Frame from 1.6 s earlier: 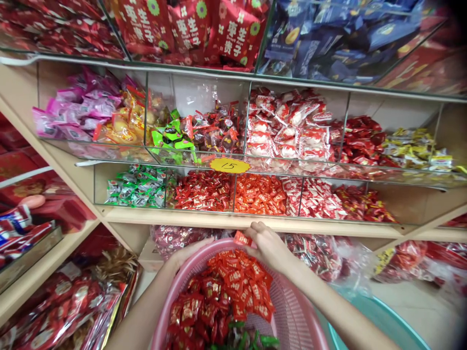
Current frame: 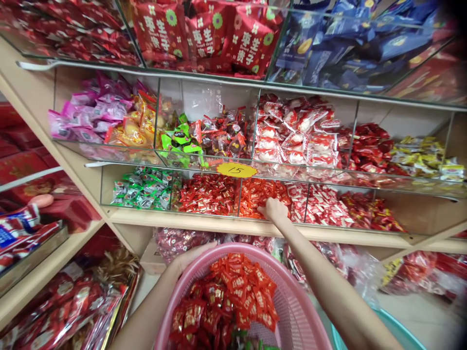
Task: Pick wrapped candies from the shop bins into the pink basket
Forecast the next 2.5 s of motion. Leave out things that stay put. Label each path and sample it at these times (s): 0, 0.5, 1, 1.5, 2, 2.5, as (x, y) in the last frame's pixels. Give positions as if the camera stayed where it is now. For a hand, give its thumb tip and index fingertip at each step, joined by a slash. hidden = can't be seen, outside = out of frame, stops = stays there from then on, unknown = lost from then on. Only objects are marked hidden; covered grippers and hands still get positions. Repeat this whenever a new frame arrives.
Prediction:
orange wrapped candy: hidden hidden (263, 267) (261, 244) hidden hidden

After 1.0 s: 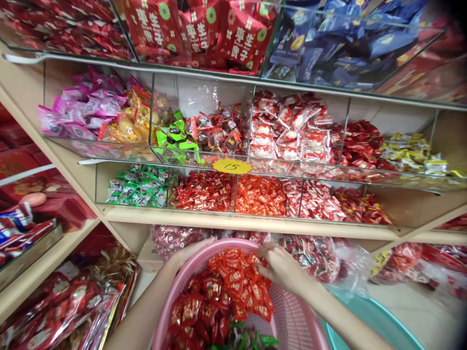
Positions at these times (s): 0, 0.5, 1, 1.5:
orange wrapped candy: (259, 261) (257, 239) hidden hidden
right hand: (261, 262)/(260, 258) (258, 237)/(259, 238) (263, 202)/(264, 196) (264, 204)/(264, 201)

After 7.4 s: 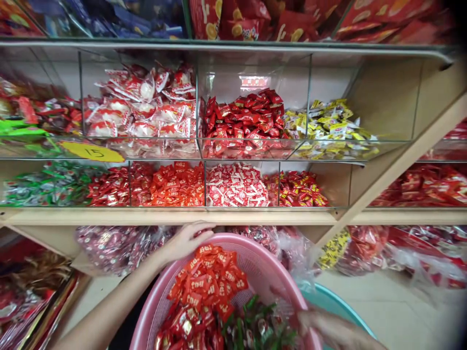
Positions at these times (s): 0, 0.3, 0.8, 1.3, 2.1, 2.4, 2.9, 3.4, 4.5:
pink plastic basket: (225, 309) (219, 315) (225, 330) (247, 314) (235, 306) (237, 308) (232, 312) (231, 303) (236, 296)
left hand: (209, 232)/(214, 228) (217, 238)/(215, 249) (217, 242)/(217, 254) (214, 241)/(217, 254) (210, 227)/(204, 240) unknown

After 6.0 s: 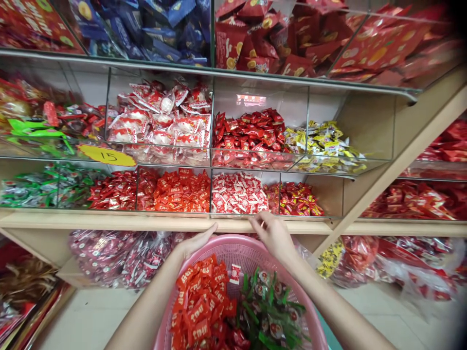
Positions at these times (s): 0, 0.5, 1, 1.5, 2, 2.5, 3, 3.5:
red and white wrapped candy: hidden (258, 207) (267, 205) (240, 281) (244, 280) stops
red and white wrapped candy: hidden hidden hidden hidden hidden hidden (251, 205) (236, 268)
right hand: (251, 220)/(253, 228) (254, 208)/(257, 216) (268, 207)/(269, 215) (243, 272)/(249, 283) (252, 208)/(249, 206) (245, 205)/(243, 200) (249, 202)/(252, 206) (236, 260)/(238, 264)

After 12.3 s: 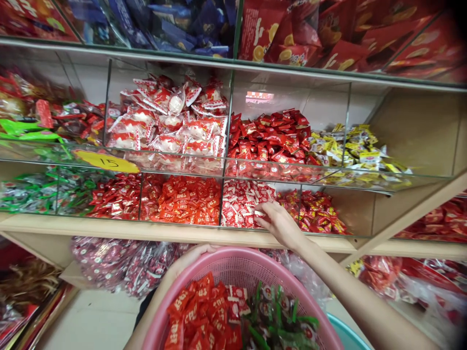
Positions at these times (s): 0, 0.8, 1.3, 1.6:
red and white wrapped candy: (258, 214) (237, 290) stops
right hand: (259, 217)/(256, 214) (239, 286)/(233, 276) (249, 215)/(254, 219) (250, 216)/(254, 218)

